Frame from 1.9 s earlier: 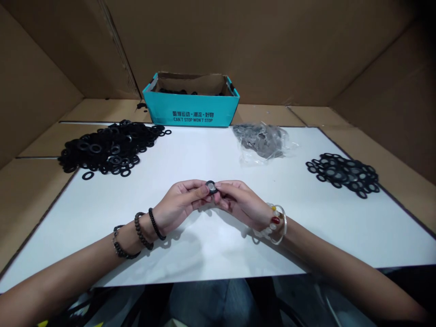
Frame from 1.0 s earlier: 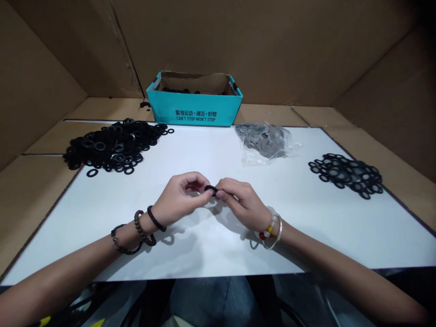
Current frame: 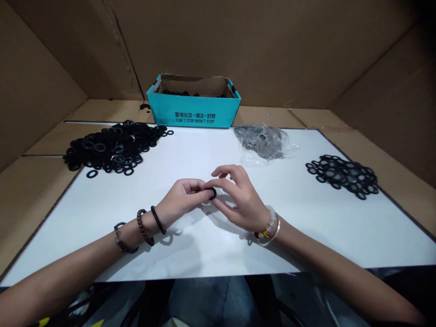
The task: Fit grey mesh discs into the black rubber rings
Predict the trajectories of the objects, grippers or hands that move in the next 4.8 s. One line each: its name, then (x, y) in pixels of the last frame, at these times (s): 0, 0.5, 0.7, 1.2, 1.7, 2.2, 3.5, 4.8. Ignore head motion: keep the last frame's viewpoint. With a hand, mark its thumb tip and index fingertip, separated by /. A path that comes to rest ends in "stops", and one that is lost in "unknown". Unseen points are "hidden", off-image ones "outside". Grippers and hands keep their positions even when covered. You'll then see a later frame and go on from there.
black rubber ring with mesh disc: (211, 193) (209, 193) (209, 193) (279, 150) hidden hidden hidden hidden
black rubber ring: hidden hidden hidden hidden hidden (167, 145) (207, 182) (211, 184)
left hand: (216, 194)/(215, 194) (214, 194)/(210, 198) (213, 193)/(210, 197) (179, 154)/(175, 157) (133, 147)/(132, 150) (168, 148)/(166, 148) (209, 180)/(204, 183) (207, 184)/(208, 185)
right hand: (215, 196)/(207, 187) (210, 201)/(210, 184) (211, 197)/(208, 188) (278, 154)/(275, 152) (323, 152)/(338, 161) (265, 150)/(256, 150) (218, 182)/(221, 177) (217, 186)/(217, 190)

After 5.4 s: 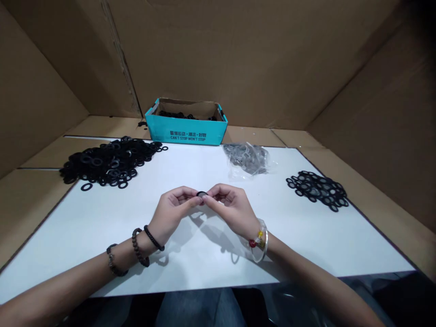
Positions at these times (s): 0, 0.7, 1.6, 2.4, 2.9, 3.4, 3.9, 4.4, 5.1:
black rubber ring: (202, 195) (198, 203) (198, 202) (198, 203) (199, 203) (198, 203) (200, 206) (202, 204) (202, 198)
grey mesh disc: (202, 196) (198, 203) (199, 204) hidden hidden hidden hidden (202, 205) (202, 200)
left hand: (202, 198)/(199, 198) (202, 205)/(201, 209) (203, 206)/(198, 206) (203, 205)/(199, 206) (203, 206)/(200, 206) (204, 206)/(197, 207) (205, 209)/(200, 208) (206, 211)/(201, 209) (201, 199)/(197, 199)
right hand: (203, 197)/(207, 200) (204, 201)/(205, 211) (202, 203)/(206, 209) (203, 205)/(204, 216) (203, 204)/(207, 216) (200, 207)/(205, 217) (204, 211)/(208, 224) (206, 201)/(214, 219) (205, 200)/(207, 205)

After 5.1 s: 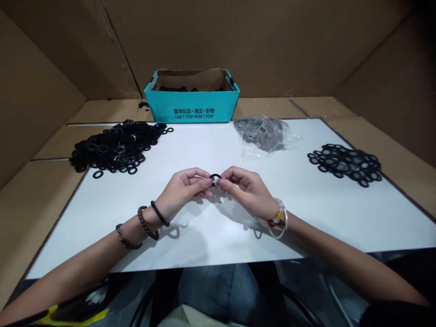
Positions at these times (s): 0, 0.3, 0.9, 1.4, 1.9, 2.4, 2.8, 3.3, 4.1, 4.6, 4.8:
black rubber ring: (215, 180) (215, 181) (215, 182) (215, 183) (216, 183) (216, 183) (219, 183) (215, 186) stops
left hand: (215, 181)/(210, 181) (217, 182)/(209, 182) (219, 185)/(210, 184) (215, 186)/(211, 185) (211, 185)/(211, 184) (212, 185)/(212, 184) (217, 184)/(214, 185) (219, 187)/(216, 189) (216, 187)/(214, 188) (217, 189)/(214, 190) (217, 187)/(211, 189)
right hand: (219, 181)/(221, 187) (224, 175)/(227, 177) (218, 181)/(219, 183) (220, 185)/(222, 187) (220, 185)/(222, 188) (221, 185)/(222, 188) (218, 187)/(224, 191) (219, 185)/(227, 194) (216, 186)/(223, 192) (217, 191)/(225, 204) (216, 189)/(225, 202)

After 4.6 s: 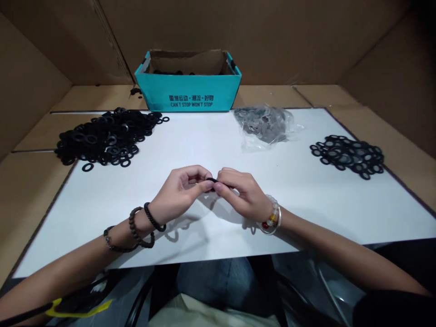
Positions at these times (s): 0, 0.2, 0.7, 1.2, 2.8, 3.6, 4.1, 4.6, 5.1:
black rubber ring: hidden hidden hidden hidden hidden (168, 135) (186, 150) (205, 166) (211, 175)
grey mesh disc: hidden hidden hidden hidden hidden hidden hidden (216, 168) (213, 177)
left hand: (216, 183)/(213, 184) (216, 181)/(209, 183) (214, 175)/(215, 183) (219, 186)/(216, 187) (115, 126)/(112, 127) (171, 136)/(168, 131) (189, 150)/(186, 146) (210, 167)/(204, 162) (212, 178)/(207, 170)
right hand: (215, 186)/(224, 199) (214, 183)/(224, 197) (218, 184)/(210, 175) (215, 188)/(216, 181) unknown

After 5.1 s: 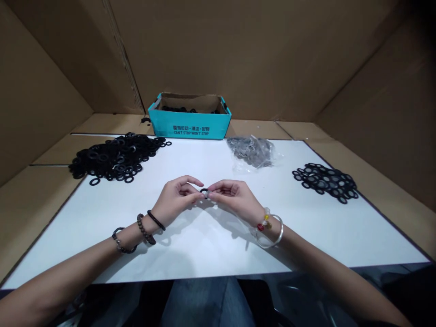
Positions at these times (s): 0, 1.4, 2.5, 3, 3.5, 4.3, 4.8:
black rubber ring: (204, 193) (207, 196) (205, 194) (206, 195) (206, 200) (205, 206) (203, 209)
grey mesh disc: (206, 194) (208, 198) (205, 195) (206, 196) (206, 202) (205, 207) (205, 206)
left hand: (205, 195)/(201, 189) (211, 200)/(205, 200) (206, 196)/(202, 197) (207, 199)/(204, 199) (209, 206)/(203, 207) (207, 212)/(203, 212) (207, 214)/(201, 217)
right hand: (207, 197)/(208, 193) (207, 200)/(211, 199) (208, 199)/(209, 200) (210, 198)/(211, 200) (208, 203)/(212, 207) (209, 206)/(214, 212) (207, 209)/(211, 216)

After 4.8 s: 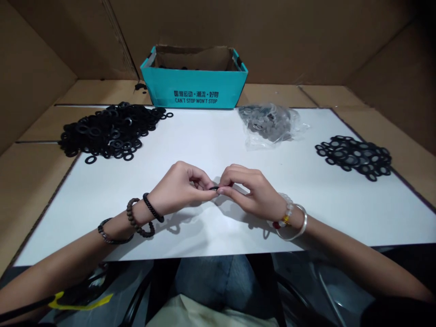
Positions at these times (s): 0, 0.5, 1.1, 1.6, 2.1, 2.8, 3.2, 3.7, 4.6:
black rubber ring: (215, 189) (217, 183) (220, 177) (220, 174) (220, 177) (222, 173) (224, 177) (222, 177) (219, 168)
grey mesh disc: (217, 185) (217, 184) (220, 178) (220, 175) (220, 178) (222, 174) (224, 178) (225, 178) (224, 167)
left hand: (219, 194)/(212, 198) (222, 190)/(213, 187) (223, 181)/(216, 182) (221, 180)/(215, 177) (224, 179)/(216, 180) (222, 175)/(217, 175) (226, 179)/(219, 180) (223, 175)/(220, 179) (221, 172)/(213, 172)
right hand: (219, 189)/(225, 196) (221, 184)/(224, 188) (220, 180)/(221, 182) (220, 176)/(230, 182) (219, 180)/(229, 186) (227, 175)/(226, 175) (222, 179)/(225, 178) (225, 177)/(222, 181) (225, 168)/(229, 166)

